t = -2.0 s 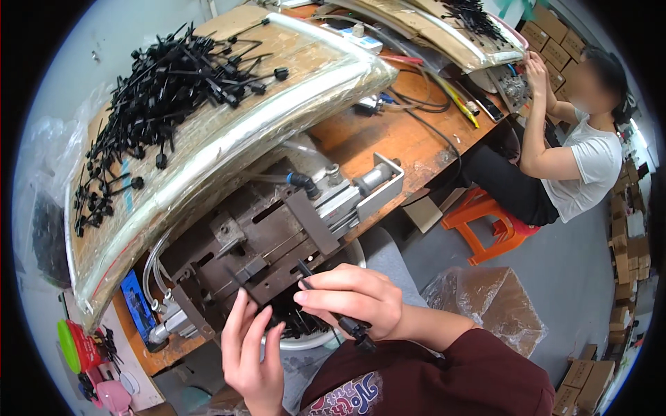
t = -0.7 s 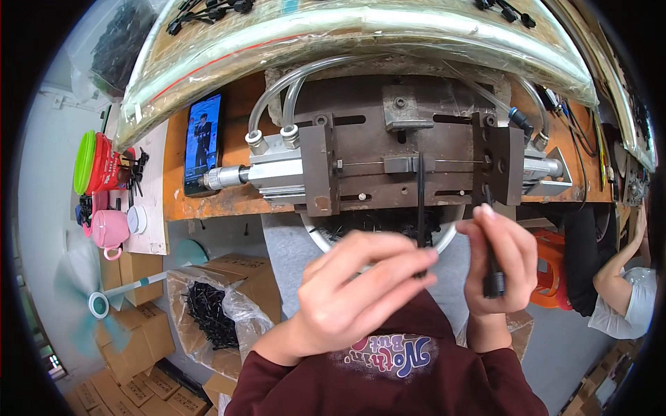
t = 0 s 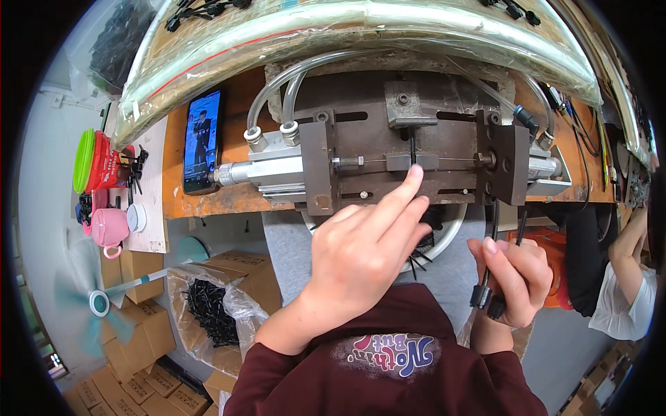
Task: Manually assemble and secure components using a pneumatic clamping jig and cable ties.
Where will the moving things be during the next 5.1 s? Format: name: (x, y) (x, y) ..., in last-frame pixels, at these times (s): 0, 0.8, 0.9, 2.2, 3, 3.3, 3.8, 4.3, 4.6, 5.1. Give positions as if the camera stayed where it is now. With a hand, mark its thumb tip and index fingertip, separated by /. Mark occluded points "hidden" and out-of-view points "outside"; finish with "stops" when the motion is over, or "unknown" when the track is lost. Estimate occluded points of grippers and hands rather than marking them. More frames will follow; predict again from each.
bunch of black plastic stems: (496, 272) (492, 253) (490, 248) hidden hidden hidden hidden hidden hidden hidden
left hand: (420, 241)/(423, 209) (407, 227)/(415, 205) (407, 227)/(415, 205) (379, 317)/(375, 310) outside outside outside (368, 370)/(384, 390) (222, 405)/(204, 386) (299, 319)/(282, 315)
right hand: (460, 249)/(481, 242) (436, 291)/(489, 250) (435, 285)/(483, 253) (446, 260)/(451, 258) (389, 315)/(395, 305) (390, 312)/(396, 301) (394, 314)/(400, 301) (453, 321)/(456, 311) (553, 339)/(565, 322) outside

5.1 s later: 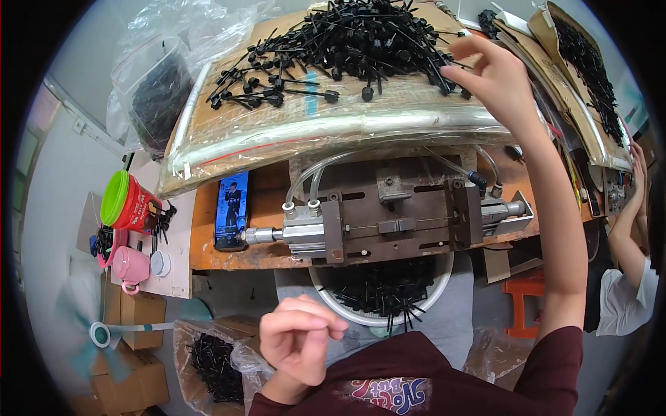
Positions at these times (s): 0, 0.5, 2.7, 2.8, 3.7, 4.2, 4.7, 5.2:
black plastic stem: hidden hidden (483, 250) (482, 250) (393, 229) (393, 223) (397, 229) hidden
black plastic stem: hidden (460, 77) (453, 232) (453, 233) (467, 231) (455, 248) (429, 245) (400, 260)
left hand: (323, 325)/(312, 320) (368, 313)/(373, 306) (403, 273)/(401, 257) (403, 274)/(400, 257) (397, 280)/(401, 262) (400, 274)/(401, 257) (401, 281)/(401, 265) (407, 312)/(406, 283)
right hand: (446, 69)/(456, 53) (458, 91)/(458, 67) (491, 235)/(481, 229) (490, 236)/(480, 230) (494, 266)/(480, 237) (442, 290)/(453, 265) (426, 290)/(427, 271) (417, 298)/(419, 265)

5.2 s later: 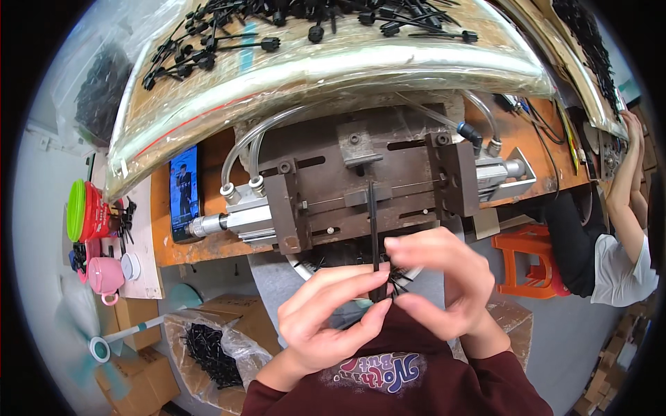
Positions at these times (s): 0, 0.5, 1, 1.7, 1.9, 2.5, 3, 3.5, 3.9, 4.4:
black plastic stem: (375, 241) (418, 282) (411, 277) (422, 272) (432, 267) (431, 264) (428, 267) (422, 268) (415, 255) (370, 192)
left hand: (389, 304)/(383, 272) (400, 331)/(413, 313) (394, 334)/(401, 317) (397, 325)/(406, 308) (400, 325)/(410, 309) (400, 323)/(411, 307) (400, 322)/(409, 306) (396, 321)/(402, 305) (390, 313)/(397, 295) (376, 253)/(377, 234)
right hand: (399, 288)/(399, 249) (423, 244)/(409, 246) (429, 242)/(406, 249) (439, 230)/(416, 244) (452, 226)/(422, 244) (448, 224)/(419, 242) (444, 236)/(417, 246) (436, 239)/(410, 250) (409, 262)/(399, 262) (423, 280)/(414, 261)

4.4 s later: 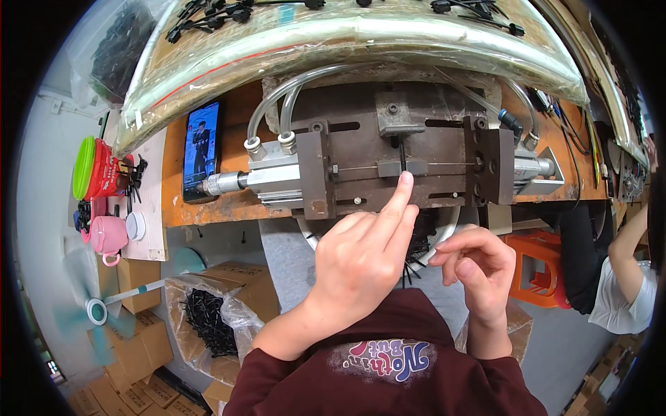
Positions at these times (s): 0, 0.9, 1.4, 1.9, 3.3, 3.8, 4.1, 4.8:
black plastic stem: (403, 166) (414, 199) hidden hidden hidden hidden hidden hidden
bunch of black plastic stems: hidden (444, 3) hidden (439, 249) (496, 256) (470, 238) (432, 194) hidden
black plastic stem: hidden hidden hidden hidden (405, 169) (404, 163) (406, 199) hidden
left hand: (401, 231)/(406, 211) (408, 274)/(409, 256) (414, 298)/(419, 258) (417, 271)/(415, 232) (404, 240)/(411, 215) (401, 229)/(406, 209) (394, 274)/(398, 253) (384, 285)/(387, 272)
right hand: (450, 265)/(442, 244) (460, 10)/outside outside (431, 255)/(417, 219) (479, 243)/(488, 188) (443, 265)/(468, 235) (428, 234)/(435, 218) (423, 204)/(433, 172)

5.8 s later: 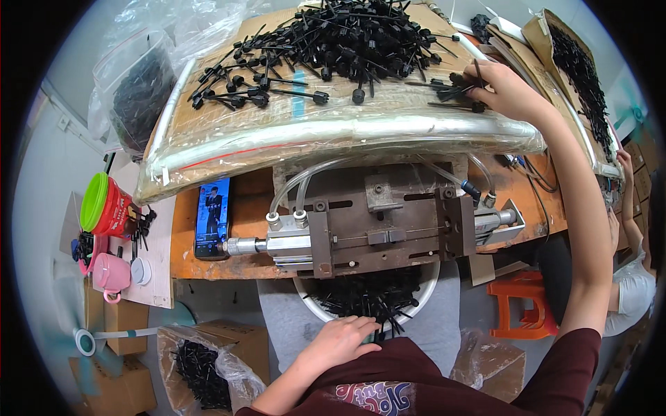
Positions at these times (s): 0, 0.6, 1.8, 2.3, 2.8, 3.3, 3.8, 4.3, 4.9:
bunch of black plastic stems: (463, 85) (465, 54) (471, 270) (458, 279) (445, 268) (491, 276) (480, 278) (472, 288) (455, 288)
black plastic stem: hidden hidden hidden hidden (412, 290) (386, 232) (387, 250) hidden hidden
black plastic stem: hidden hidden hidden hidden hidden hidden (436, 300) (386, 232) (386, 268)
left hand: (379, 348)/(376, 327) (381, 347)/(375, 324) (384, 286)/(389, 270) (412, 312)/(414, 282) (418, 341)/(421, 311) (388, 284)/(391, 265) (418, 341)/(424, 316) (393, 284)/(391, 267) (401, 314)/(409, 292)
right hand: (472, 94)/(469, 78) (457, 69)/(462, 61) (488, 261)/(469, 264) (443, 279)/(442, 276) (420, 290)/(428, 279) (526, 275)/(496, 269) (511, 246)/(481, 266) (500, 248)/(473, 269) (468, 257)/(444, 274)

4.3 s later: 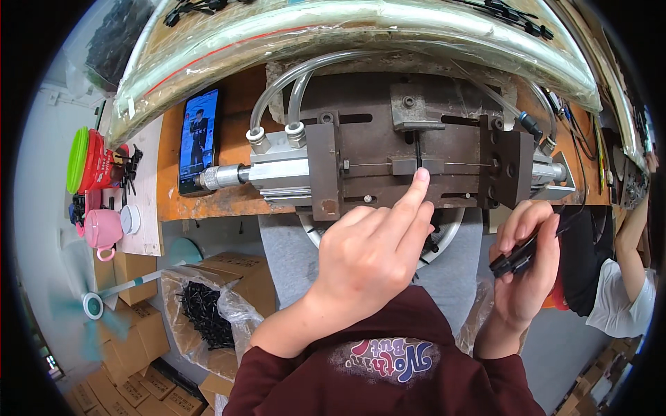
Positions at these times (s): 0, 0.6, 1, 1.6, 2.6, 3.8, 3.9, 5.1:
bunch of black plastic stems: (517, 256) (499, 252) (516, 250) (483, 247) hidden hidden hidden hidden
black plastic stem: (418, 161) (415, 210) hidden hidden hidden hidden hidden hidden
black plastic stem: hidden hidden hidden (444, 203) (419, 198) hidden hidden hidden
black plastic stem: hidden hidden hidden hidden (445, 214) (439, 273) (440, 274) hidden
left hand: (419, 230)/(420, 209) (426, 273)/(444, 250) (413, 230)/(418, 209) (430, 276)/(443, 247) (417, 276)/(433, 254) (415, 303)/(411, 278) (417, 311)/(414, 286) unknown
right hand: (558, 214)/(522, 231) (521, 215)/(486, 229) (550, 218)/(505, 262) (528, 216)/(477, 248) (462, 235)/(458, 227) (438, 268)/(433, 247) (434, 273)/(429, 247) (443, 256)/(439, 235)

